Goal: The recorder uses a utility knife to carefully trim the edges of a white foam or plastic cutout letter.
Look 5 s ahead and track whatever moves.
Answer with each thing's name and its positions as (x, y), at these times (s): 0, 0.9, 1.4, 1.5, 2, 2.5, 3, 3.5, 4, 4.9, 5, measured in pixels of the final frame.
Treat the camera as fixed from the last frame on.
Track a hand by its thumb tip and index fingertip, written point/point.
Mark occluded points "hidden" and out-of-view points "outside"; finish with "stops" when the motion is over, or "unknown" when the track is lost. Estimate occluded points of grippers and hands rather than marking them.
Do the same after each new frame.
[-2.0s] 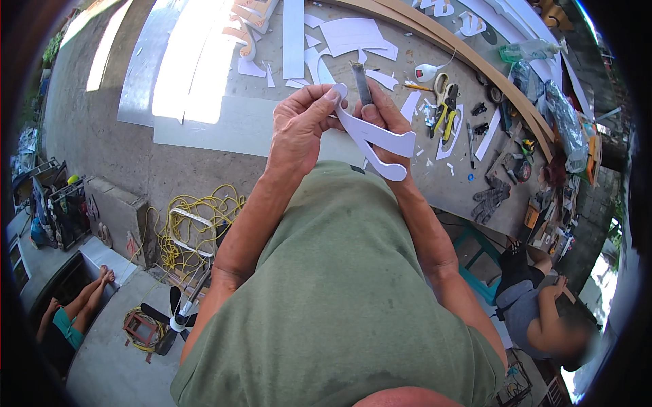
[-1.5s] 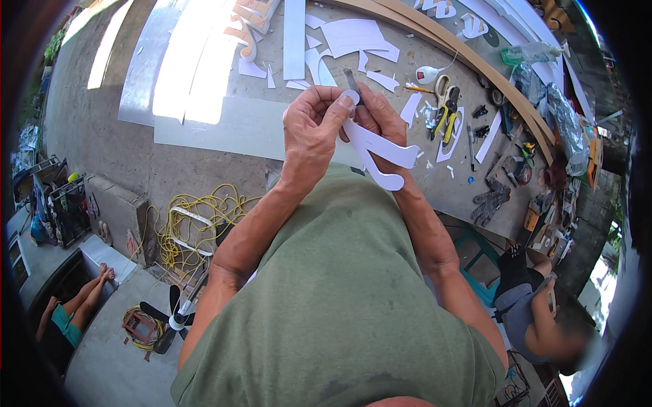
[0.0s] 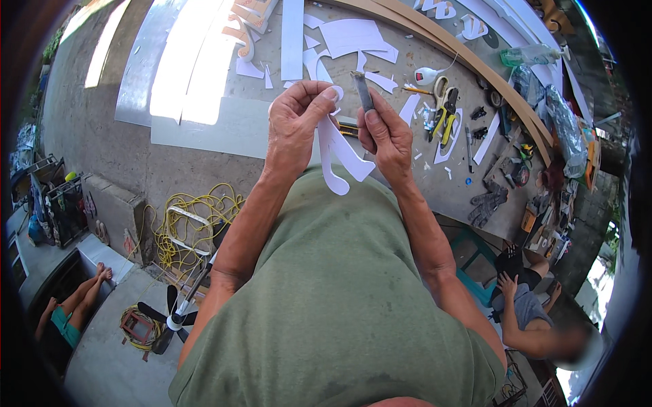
flat gray blade-like tool: (365, 95) (346, 103) (367, 82) (367, 93) (354, 95) (358, 101) (360, 111) (384, 102) (344, 102) stops
left hand: (329, 94)/(333, 91) (330, 97)/(340, 98) (342, 101)/(349, 101) (339, 97)/(344, 96) (343, 105)/(348, 105) (345, 105)/(347, 108) (349, 108)/(349, 109) (332, 100)/(338, 100) (327, 91)/(338, 96) (332, 96)/(343, 100) (333, 97)/(343, 102)
right hand: (367, 116)/(362, 90) (354, 118)/(350, 89) (366, 108)/(362, 81) (371, 115)/(366, 90) (360, 120)/(356, 91) (363, 124)/(359, 95) (365, 127)/(360, 97) (384, 130)/(384, 102) (350, 122)/(347, 90) (352, 117)/(349, 84) (354, 118)/(351, 85)

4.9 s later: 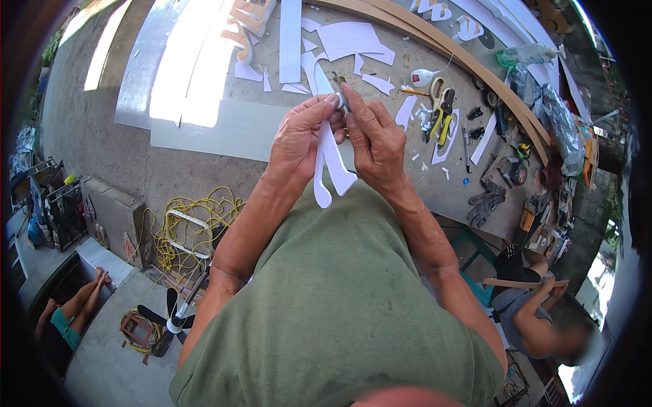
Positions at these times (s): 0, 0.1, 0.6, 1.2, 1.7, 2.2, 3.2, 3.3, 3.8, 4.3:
white foam cutout letter: (327, 146) (329, 149) (330, 145) (330, 77) (307, 66) (298, 51) (303, 55) (306, 55) (298, 50) (297, 50)
flat gray blade-like tool: (343, 99) (343, 102) (368, 88) (399, 57) (379, 52) (373, 47) (367, 77) (367, 60) (360, 69) (377, 66)
left hand: (329, 98)/(340, 102) (331, 100)/(341, 104) (357, 117)/(353, 103) (375, 143)/(369, 124) (340, 69)/(342, 62) (342, 56)/(340, 51) (349, 64)/(348, 65) (351, 66)/(351, 66) (345, 55)/(347, 56) (319, 54)/(323, 51)
right hand: (350, 119)/(346, 87) (351, 120)/(348, 88) (363, 114)/(366, 80) (382, 74)/(395, 53) (365, 75)/(379, 50) (366, 74)/(374, 48) (366, 105)/(368, 72) (367, 96)/(368, 65) (356, 98)/(364, 63) (368, 95)/(381, 62)

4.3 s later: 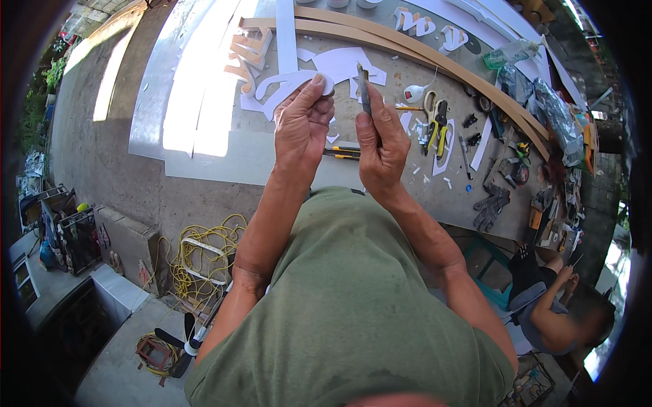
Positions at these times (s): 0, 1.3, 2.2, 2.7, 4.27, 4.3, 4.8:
white foam cutout letter: (294, 82) (298, 86) (297, 99) (305, 92) (319, 178) (319, 176) (311, 162)
flat gray blade-like tool: (365, 91) (351, 82) (321, 96) (361, 81) (348, 144) (351, 147) (373, 133)
left hand: (315, 84)/(318, 81) (336, 90)/(337, 92) (322, 91)/(321, 90) (336, 98)/(338, 93) (349, 151)/(347, 153) (350, 151)/(348, 153) (327, 128)/(330, 126)
right hand: (360, 117)/(368, 87) (353, 117)/(352, 87) (342, 119)/(334, 94) (351, 106)/(356, 81) (364, 162)/(353, 139) (364, 161)/(354, 138) (378, 159)/(373, 135)

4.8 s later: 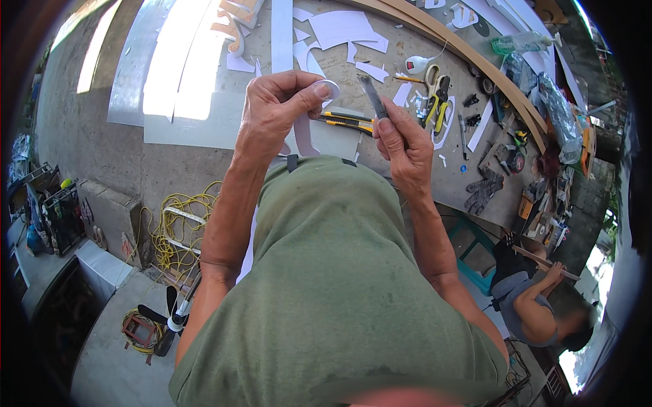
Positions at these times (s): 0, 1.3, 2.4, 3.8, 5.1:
white foam cutout letter: (303, 125) (303, 118) (319, 63) (318, 46) (328, 46)
flat gray blade-like tool: (374, 99) (343, 110) (398, 58) (359, 52) (358, 68)
left hand: (324, 89)/(326, 87) (321, 84)/(324, 81) (357, 107)/(354, 101) (350, 66)/(348, 60) (343, 62)/(347, 57)
right hand: (377, 128)/(374, 101) (357, 127)/(350, 99) (378, 81)/(388, 57) (367, 89)/(365, 61) (366, 96)/(365, 68)

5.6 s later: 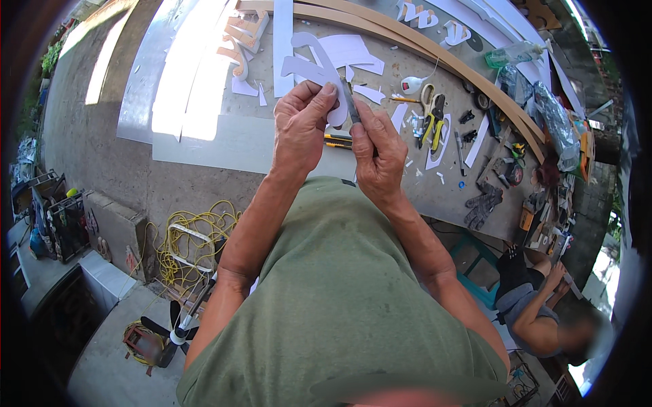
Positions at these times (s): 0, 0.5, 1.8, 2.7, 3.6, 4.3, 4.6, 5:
white foam cutout letter: (324, 75) (329, 81) (327, 82) (341, 102) (337, 119) (334, 115) (330, 97) (328, 105)
flat gray blade-like tool: (349, 102) (346, 83) (348, 87) (366, 75) (336, 104) (332, 101) (323, 108) (333, 94)
left hand: (328, 89)/(335, 88) (335, 95)/(343, 102) (328, 87)/(337, 89) (338, 110)/(350, 112) (331, 109)/(339, 112) (328, 105)/(332, 107) (324, 95)/(331, 99) (326, 96)/(336, 96)
right hand: (356, 126)/(355, 97) (356, 114)/(352, 87) (359, 119)/(350, 95) (367, 105)/(369, 79) (359, 125)/(353, 101) (348, 137)/(335, 111) (347, 137)/(335, 110) (352, 124)/(345, 99)

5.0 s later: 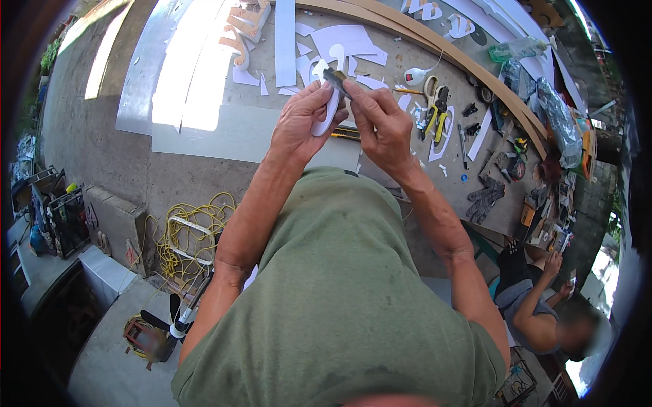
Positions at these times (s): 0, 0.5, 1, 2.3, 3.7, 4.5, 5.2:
white foam cutout letter: (332, 94) (351, 95) (338, 120) (333, 103) (327, 53) (331, 49) (337, 56)
flat gray blade-like tool: (337, 82) (383, 66) (359, 72) (368, 84) (396, 50) (393, 65) (399, 51)
left hand: (330, 85)/(340, 85) (353, 99)/(355, 91) (345, 86)/(345, 82) (356, 115)/(350, 103) (359, 64)/(366, 58) (372, 65)/(374, 60) (368, 70)/(367, 65)
right hand: (356, 113)/(349, 88) (365, 95)/(375, 69) (362, 99)/(366, 74) (362, 116)/(372, 80) (392, 83)/(399, 53) (385, 91)/(397, 61) (390, 86)/(405, 57)

